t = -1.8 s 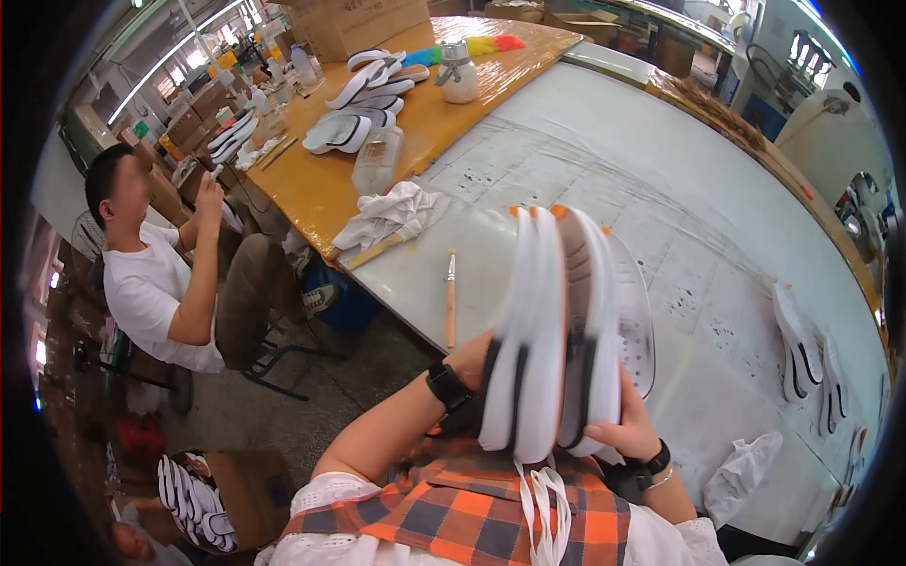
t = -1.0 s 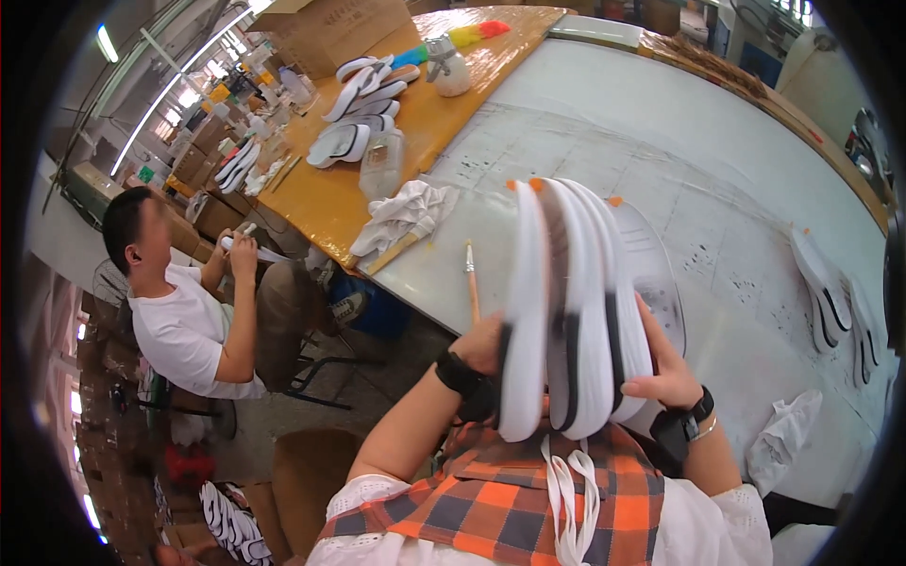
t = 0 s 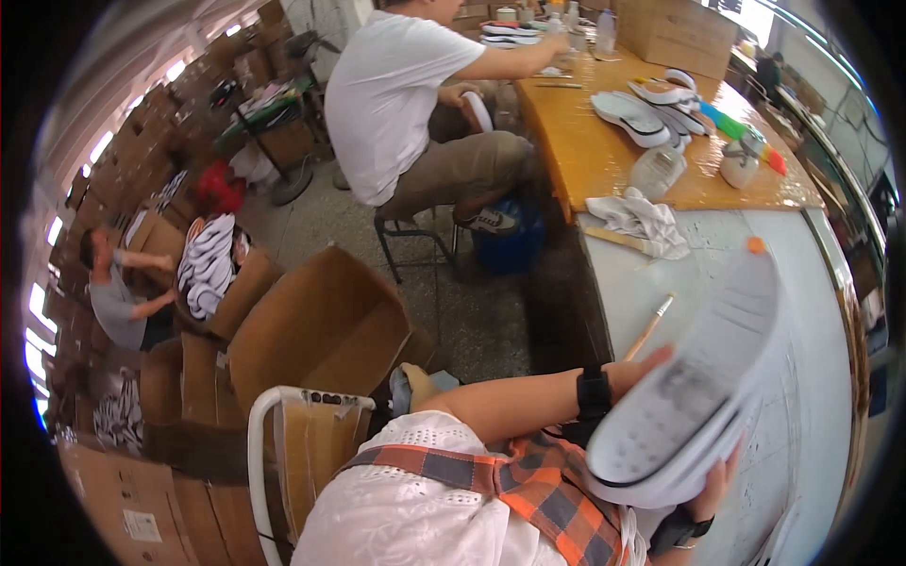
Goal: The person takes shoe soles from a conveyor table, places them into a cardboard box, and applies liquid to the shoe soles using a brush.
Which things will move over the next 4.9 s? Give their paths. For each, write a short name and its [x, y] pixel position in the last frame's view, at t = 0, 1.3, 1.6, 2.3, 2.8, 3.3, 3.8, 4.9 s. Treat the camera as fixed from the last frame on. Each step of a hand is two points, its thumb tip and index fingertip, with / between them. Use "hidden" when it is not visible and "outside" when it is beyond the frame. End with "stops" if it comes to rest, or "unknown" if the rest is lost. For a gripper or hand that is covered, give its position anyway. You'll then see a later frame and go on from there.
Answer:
stack of white shoe soles: [687, 382] [566, 319] stops
white shoe soles with black trim: hidden [644, 255] [587, 141] stops
stack of white and orange shoe soles: [801, 532] [801, 532] [801, 532] [778, 514] [814, 481] [802, 436] [782, 430] [768, 428]
pair of white shoe soles: hidden hidden hidden hidden hidden hidden [785, 558] [805, 427]
left hand: [672, 346]/[707, 368] [637, 307]/[643, 279] [580, 168]/[598, 181] [677, 414]/[684, 420] [726, 398]/[720, 432] [706, 427]/[702, 442] [706, 442]/[707, 442] [718, 420]/[718, 418]
right hand: [712, 464]/[733, 419] [658, 418]/[679, 387] [683, 452]/[692, 436] [746, 546]/[738, 555] outside/[720, 561] outside outside [752, 484]/[753, 468]

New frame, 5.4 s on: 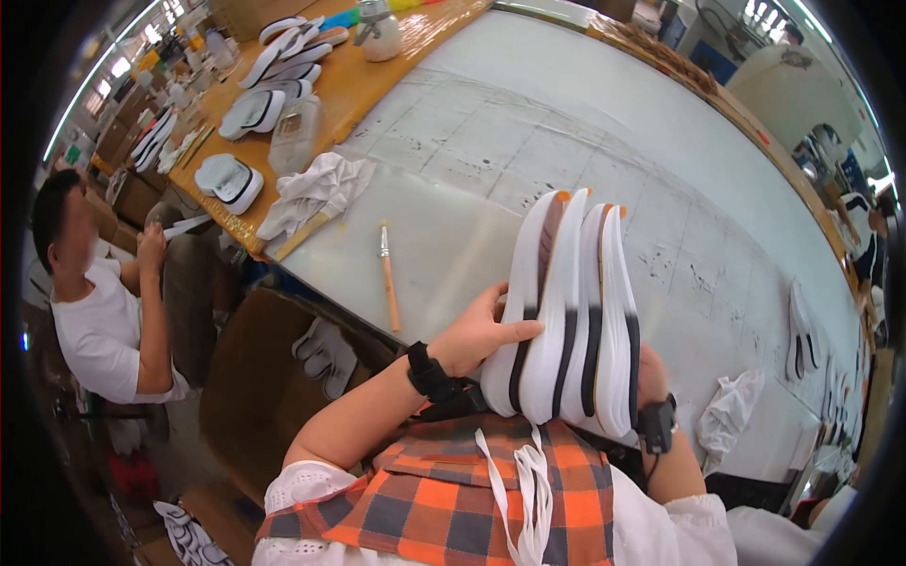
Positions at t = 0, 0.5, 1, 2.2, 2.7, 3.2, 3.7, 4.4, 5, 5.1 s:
stack of white and orange shoe soles: [562, 311] [565, 325] [570, 280] [535, 269] [520, 292] [453, 291] [465, 300] [497, 267] [482, 226] [475, 231]
pair of white shoe soles: [606, 314] [613, 331] [625, 281] [608, 320] [582, 298] hidden hidden hidden hidden hidden
left hand: [537, 326]/[525, 283] [518, 384]/[508, 297] [528, 301]/[490, 229] [481, 219]/[521, 214] [487, 290]/[504, 288] [462, 275]/[490, 271] [450, 295]/[476, 291] [459, 246]/[474, 230] [439, 228]/[473, 233] [424, 247]/[463, 244]
right hand: [625, 343]/[600, 332] [605, 357]/[598, 317] [650, 288]/[615, 250] [652, 261]/[595, 258] [599, 378]/[605, 278] [660, 388]/[660, 284] [527, 416]/[548, 302] [567, 299]/[555, 257] [548, 259]/[528, 202] [529, 270]/[516, 205]

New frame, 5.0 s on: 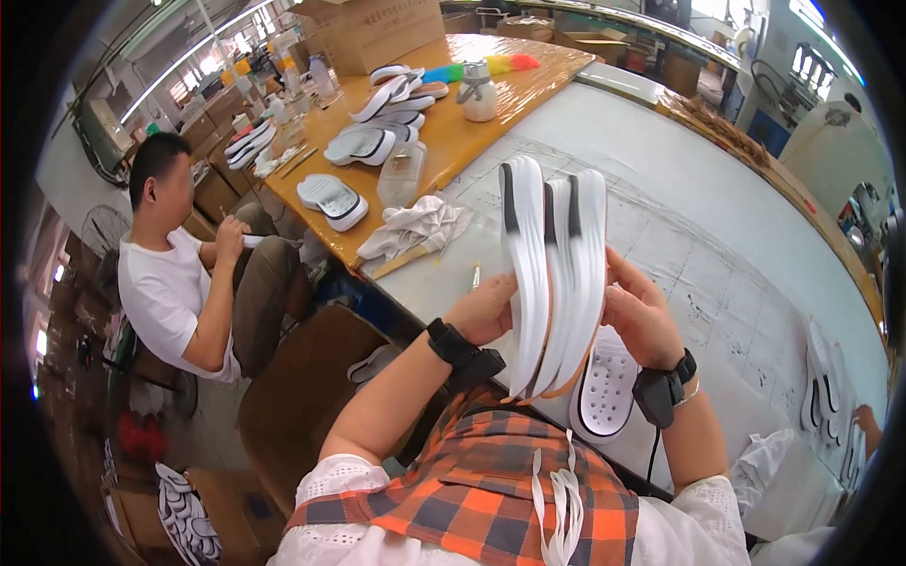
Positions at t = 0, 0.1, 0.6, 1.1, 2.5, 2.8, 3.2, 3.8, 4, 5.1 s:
stack of white and orange shoe soles: [553, 276] [548, 280] [313, 368] [355, 412] stops
white shoe sole with orange tip: [604, 385] [604, 385] [604, 385] [589, 352] [420, 320] [422, 325] [414, 327] [411, 330] [412, 326] [409, 321]
small wooden-handled brush: [476, 277] [476, 277] [476, 277] [476, 277] [431, 144] [407, 153] [516, 185] [530, 325] [521, 321] [454, 285]
left hand: [526, 266]/[550, 276] [512, 280]/[541, 284] [306, 386]/[328, 352] [543, 385]/[534, 346] [459, 347]/[426, 337] [460, 354]/[433, 335] [445, 353]/[439, 335] [436, 357]/[438, 341] [438, 354]/[438, 339] [442, 352]/[440, 331]
right hand: [609, 292]/[597, 252] [595, 299]/[587, 253] [571, 360]/[559, 329] [622, 381]/[622, 351] [416, 152]/[417, 151] [415, 165]/[413, 159] [517, 186]/[511, 187] [527, 335]/[521, 334] [518, 331]/[511, 328] [464, 311]/[470, 312]

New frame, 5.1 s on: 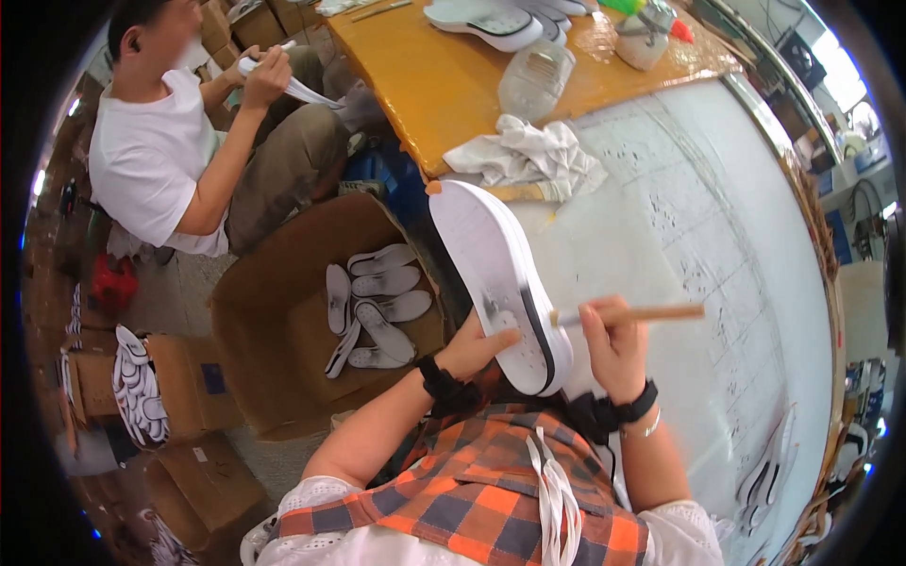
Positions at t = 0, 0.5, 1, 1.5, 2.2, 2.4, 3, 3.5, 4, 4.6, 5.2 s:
white shoe sole with orange tip: [500, 286] [505, 284] [501, 287] [498, 286] [484, 282] [439, 268] [387, 263] hidden hidden hidden hidden
small wooden-handled brush: [628, 314] [626, 309] [614, 302] [611, 296] [693, 389] [678, 375] [638, 250] stops
stack of white and orange shoe soles: hidden hidden hidden hidden hidden hidden hidden [775, 445] [751, 447] [759, 457] [808, 437]
left hand: [517, 332]/[516, 297] [522, 331]/[519, 294] [519, 335]/[518, 300] [515, 332]/[514, 298] [498, 331]/[497, 299] [466, 329]/[456, 298] [392, 310]/[362, 287] [382, 223]/[388, 224] [337, 236]/[343, 241] [344, 238]/[350, 247] [702, 357]/[716, 334]
right hand: [585, 314]/[587, 316] [579, 302]/[583, 308] [569, 301]/[574, 305] [569, 298]/[574, 307] [658, 383]/[649, 399] [651, 374]/[643, 388] [655, 360]/[648, 350] [751, 471]/[752, 469] [737, 470]/[730, 473] [744, 495]/[737, 505] [771, 494]/[774, 470]

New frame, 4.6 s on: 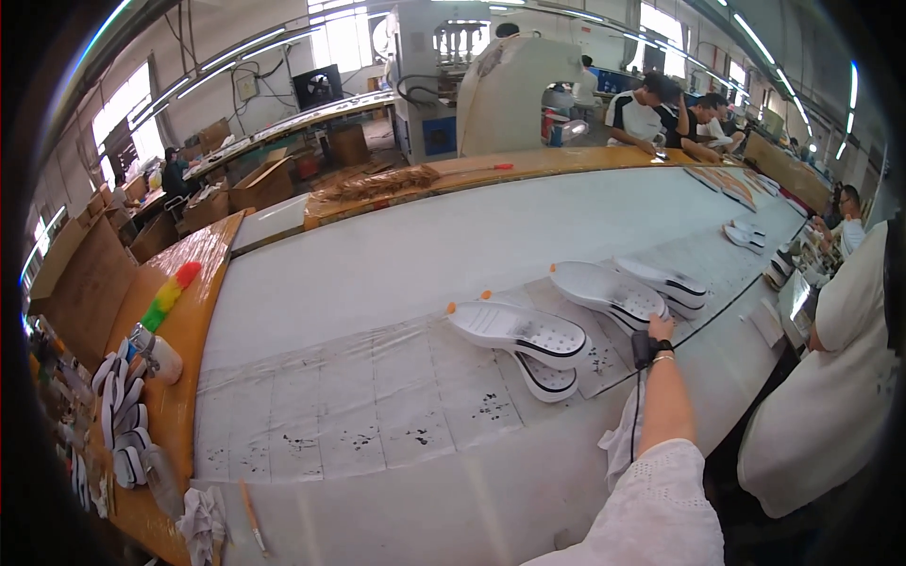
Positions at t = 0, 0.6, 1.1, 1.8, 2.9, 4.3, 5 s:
stack of white and orange shoe soles: [609, 294] [554, 289] [321, 558] [331, 555] [357, 548] [364, 538] [277, 548]
pair of white shoe soles: [521, 341] [521, 341] [521, 341] [485, 354] [341, 546] [363, 549] [238, 562]
left hand: outside [309, 547]/[305, 513] [295, 562]/[336, 531] [293, 557]/[314, 531] [316, 544]/[352, 534] outside/[305, 547] [243, 547]/[285, 515]
right hand: [650, 312]/[664, 314] [621, 355]/[590, 346] [568, 343]/[578, 337] [514, 370]/[511, 358] [355, 506]/[365, 512] [428, 538]/[393, 507] outside/[266, 523]

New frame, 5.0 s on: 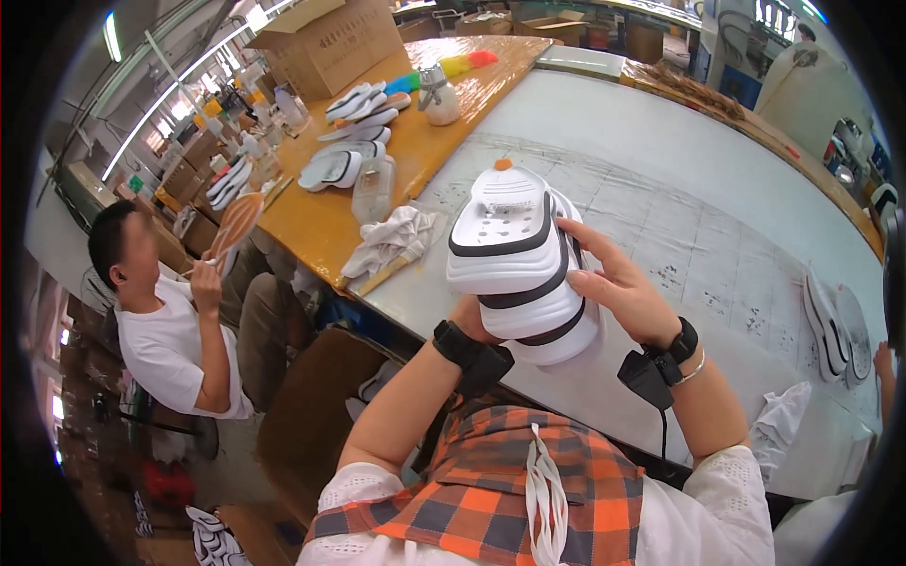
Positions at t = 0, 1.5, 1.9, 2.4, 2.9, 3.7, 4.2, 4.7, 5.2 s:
stack of white and orange shoe soles: [520, 266] [511, 300] [516, 265] [520, 304] [529, 296] [538, 201] [472, 316] [452, 336] [466, 339]
pair of white shoe soles: [510, 241] [548, 291] [577, 231] [566, 308] [564, 307] [582, 199] [535, 290] [489, 326] [514, 334]
left hand: [487, 247]/[541, 249] [462, 357]/[475, 318] [477, 303]/[482, 252] [480, 273]/[506, 272] [467, 282]/[507, 277] [477, 256]/[495, 235] [474, 333]/[486, 318] [446, 348]/[458, 332] [443, 380]/[453, 357]
right hand: [575, 283]/[564, 228] [595, 349]/[580, 295] [668, 250]/[599, 234] [581, 315]/[591, 256] [607, 272]/[584, 275] [666, 269]/[616, 215] [594, 380]/[562, 327] [540, 402]/[526, 332] [553, 401]/[529, 340]

